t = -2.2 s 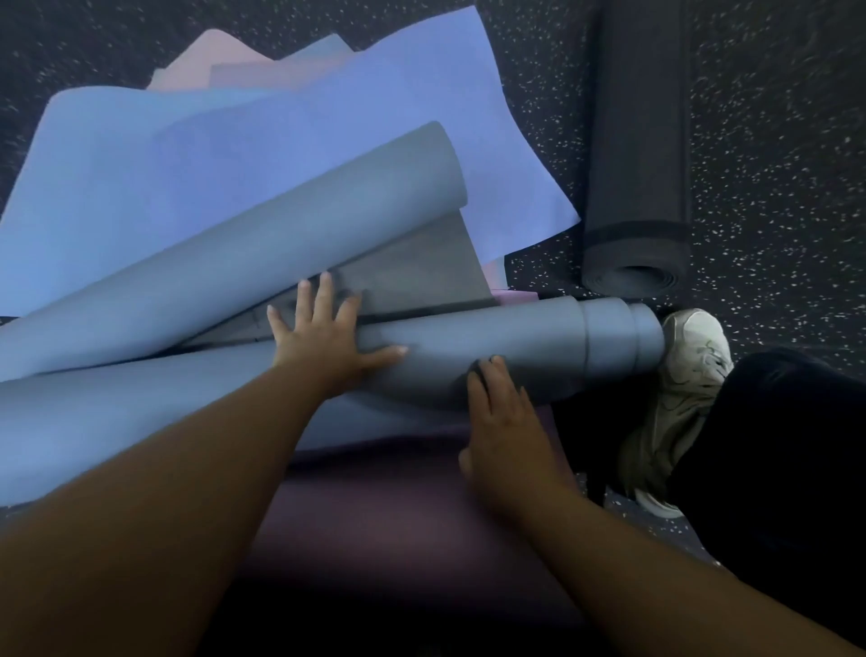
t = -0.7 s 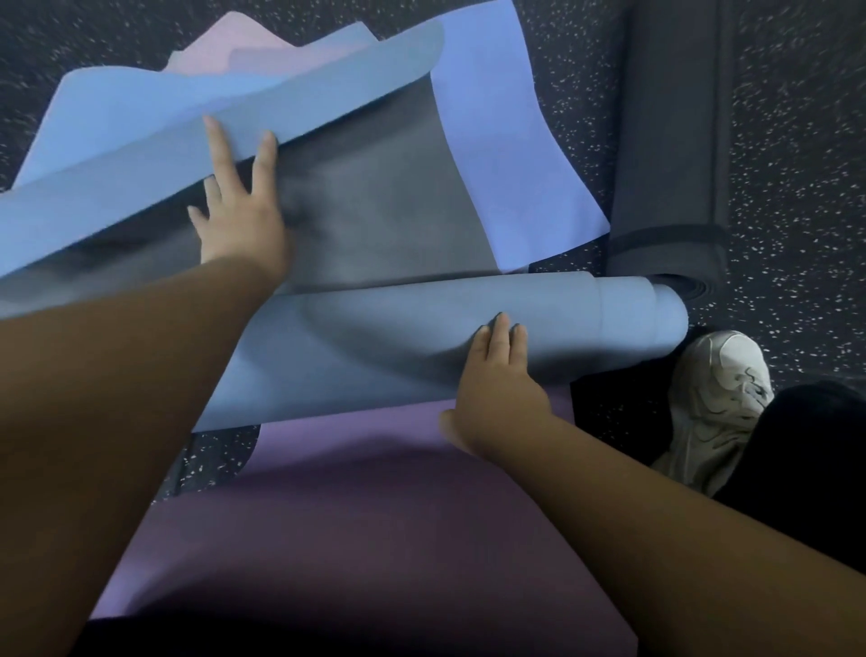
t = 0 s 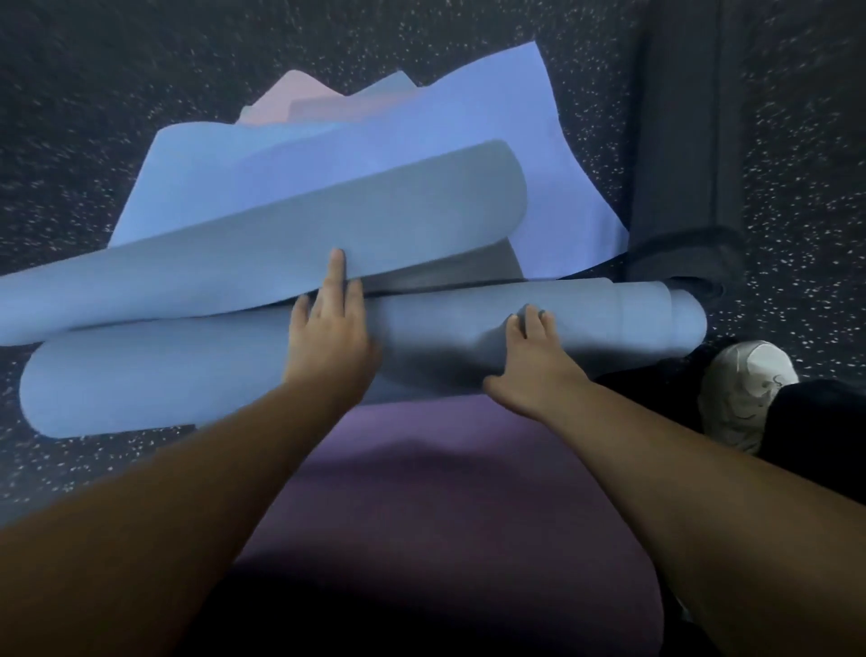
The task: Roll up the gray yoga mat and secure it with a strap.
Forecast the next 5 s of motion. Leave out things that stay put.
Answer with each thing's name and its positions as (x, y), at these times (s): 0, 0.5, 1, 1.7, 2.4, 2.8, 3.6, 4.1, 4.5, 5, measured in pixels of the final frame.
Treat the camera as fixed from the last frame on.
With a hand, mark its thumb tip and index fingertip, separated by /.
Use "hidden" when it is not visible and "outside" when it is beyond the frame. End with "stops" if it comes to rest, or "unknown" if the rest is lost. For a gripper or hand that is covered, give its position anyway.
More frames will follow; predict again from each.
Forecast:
gray yoga mat: (352, 312) (351, 328) (359, 301) (369, 326) (359, 332) (360, 330) (364, 348) (392, 346) (403, 351) (370, 364)
left hand: (360, 351)/(342, 286) (378, 377)/(359, 316) (314, 272)/(275, 179) (398, 436)/(391, 367) (426, 367)/(398, 293) (396, 338)/(399, 323) (398, 463)/(405, 392) (472, 290)/(442, 241) (503, 343)/(462, 279) (445, 408)/(470, 342)
right hand: (492, 376)/(515, 309) (493, 383)/(516, 310) (493, 378)/(505, 309) (503, 377)/(523, 309) (512, 382)/(511, 325) (538, 351)/(539, 334) (529, 364)/(530, 295) (533, 363)/(528, 297) (532, 361)/(536, 301) (533, 362)/(543, 294)

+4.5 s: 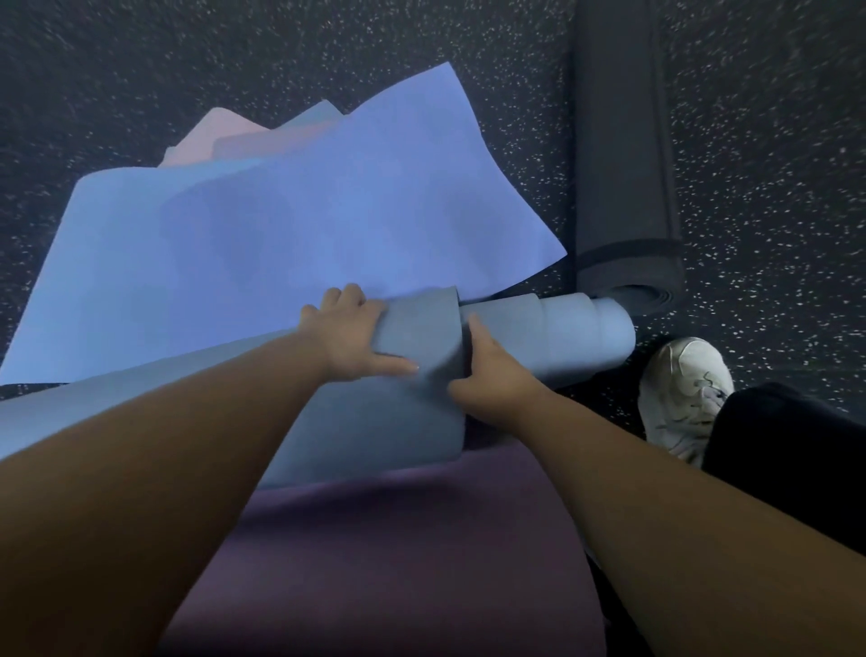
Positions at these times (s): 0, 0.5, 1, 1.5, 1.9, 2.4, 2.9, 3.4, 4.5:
gray yoga mat: (325, 390) (290, 408) (292, 386) (302, 342) (297, 339) (295, 309) (316, 304) (321, 295) (333, 304)
left hand: (424, 372)/(386, 308) (378, 443)/(399, 372) (442, 390)/(403, 317) (426, 328)/(398, 267) (391, 386)/(394, 293) (383, 347)/(378, 250) (431, 334)/(419, 231) (431, 337)/(417, 229) (433, 342)/(418, 241)
right hand: (456, 387)/(461, 323) (456, 388)/(466, 315) (466, 378)/(466, 309) (467, 395)/(463, 321) (463, 368)/(457, 298) (484, 361)/(473, 296) (479, 385)/(473, 319) (510, 443)/(510, 391) (548, 391)/(549, 364)

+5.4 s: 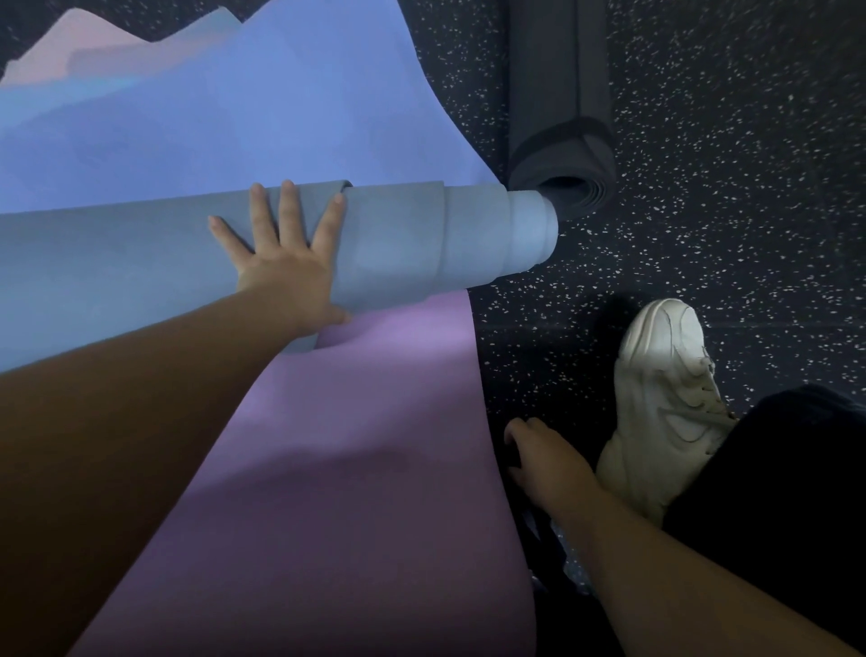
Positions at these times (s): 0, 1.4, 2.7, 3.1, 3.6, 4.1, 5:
gray yoga mat: (230, 268) (237, 263) (41, 317) (5, 367) hidden hidden hidden
black elastic strap: hidden (537, 262) (656, 267) (680, 310) hidden hidden hidden
left hand: (355, 311)/(330, 188) (363, 309)/(328, 187) (149, 406)/(189, 369) (150, 390)/(211, 373) outside unknown
right hand: (510, 461)/(506, 439) (504, 267)/(547, 237) (588, 247)/(606, 238) (606, 296)/(627, 277) unknown

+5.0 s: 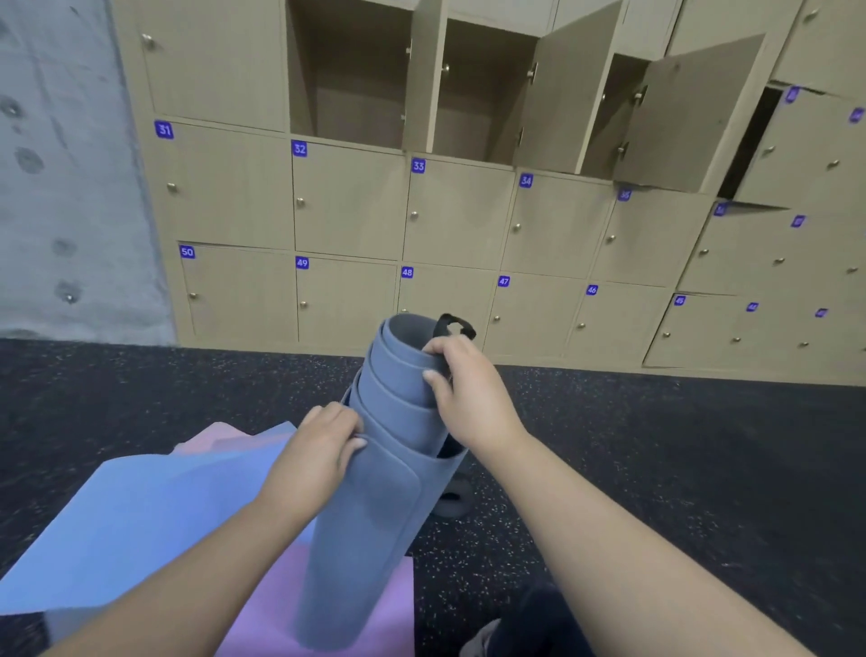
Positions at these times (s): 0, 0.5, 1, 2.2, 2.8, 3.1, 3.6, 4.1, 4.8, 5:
gray yoga mat: (383, 481) (359, 468) (358, 453) (370, 456) (369, 456) (374, 458) (368, 450) (355, 453) stops
black elastic strap: (453, 326) (415, 350) (408, 346) (439, 373) (435, 386) (434, 392) (430, 403) (436, 385) (406, 399) (394, 393)
left hand: (357, 439)/(352, 441) (354, 416)/(362, 355) (366, 400)/(373, 359) (403, 398)/(394, 390) (394, 389)/(394, 375) (396, 392)/(399, 375) (396, 393)/(402, 386) (397, 412)/(397, 394) (409, 419)/(389, 394) (390, 396)/(381, 391)
right hand: (429, 364)/(423, 347) (395, 391)/(387, 379) (388, 389)/(379, 394) (406, 402)/(412, 367) (402, 416)/(413, 415) (408, 433)/(419, 440) (419, 417)/(424, 428) (417, 418)/(417, 411) (394, 418)/(399, 364) (379, 413)/(393, 353)

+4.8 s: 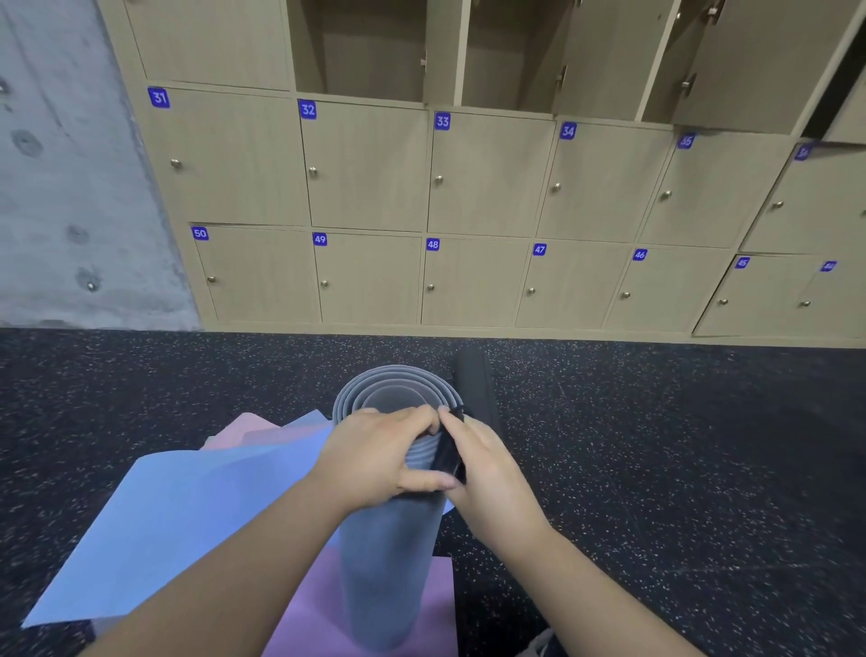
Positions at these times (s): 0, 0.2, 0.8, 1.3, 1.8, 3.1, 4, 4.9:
gray yoga mat: (391, 515) (389, 514) (387, 514) (388, 515) (392, 528) (400, 538) (397, 521) (395, 508)
black elastic strap: (451, 444) (435, 439) (411, 415) (375, 399) (425, 413) (408, 557) (409, 535) (416, 464)
left hand: (459, 484)/(428, 435) (431, 448)/(419, 434) (375, 436)/(396, 439) (285, 413)/(326, 389) (385, 375)/(402, 380) (389, 441)/(424, 384) (372, 413)/(395, 380) (389, 467)/(383, 474)
right hand: (437, 469)/(439, 399) (418, 465)/(432, 386) (381, 458)/(409, 391) (397, 484)/(406, 453) (401, 538)/(405, 507) (451, 394)/(457, 395) (467, 477)/(469, 483) (434, 464)/(438, 438)

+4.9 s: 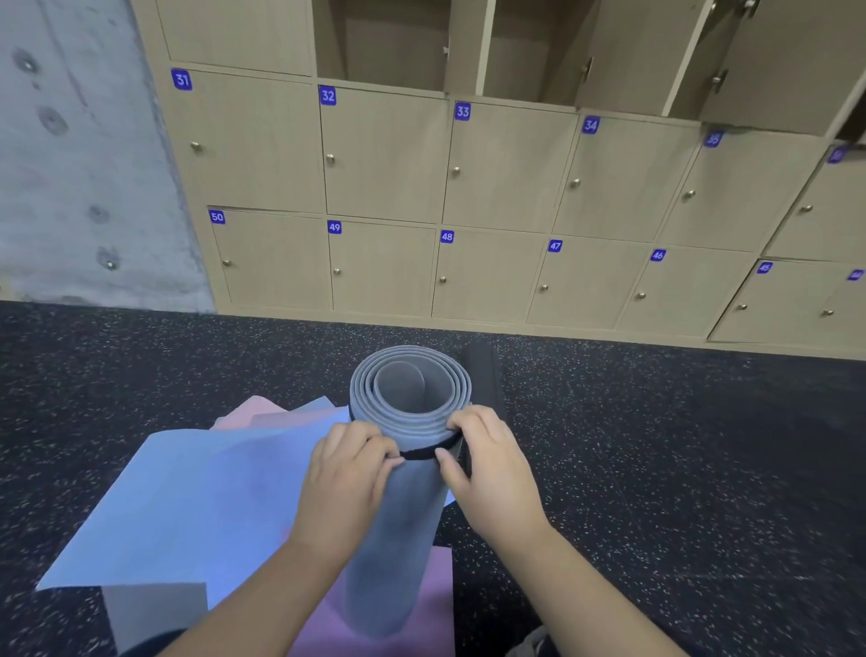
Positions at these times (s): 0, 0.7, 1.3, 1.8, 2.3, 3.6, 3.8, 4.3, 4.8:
gray yoga mat: (399, 494) (410, 497) (419, 501) (389, 482) (405, 491) (396, 477) (402, 480) (424, 504) (425, 531)
black elastic strap: (422, 452) (421, 450) (432, 473) (406, 447) (410, 460) (406, 485) (405, 502) (424, 520) (423, 539)
left hand: (395, 454)/(388, 461) (411, 449)/(408, 460) (423, 473)/(417, 485) (378, 441)/(360, 457) (408, 462)/(404, 468) (360, 473)/(347, 484) (362, 488)/(351, 495) (383, 500)/(379, 502) (375, 517)/(398, 512)
right hand: (440, 454)/(445, 428) (428, 493)/(416, 449) (451, 512)/(442, 490) (497, 467)/(510, 475) (417, 463)/(423, 472) (452, 473)/(459, 493) (446, 484)/(458, 498) (446, 547)/(463, 497) (463, 492)/(455, 441)

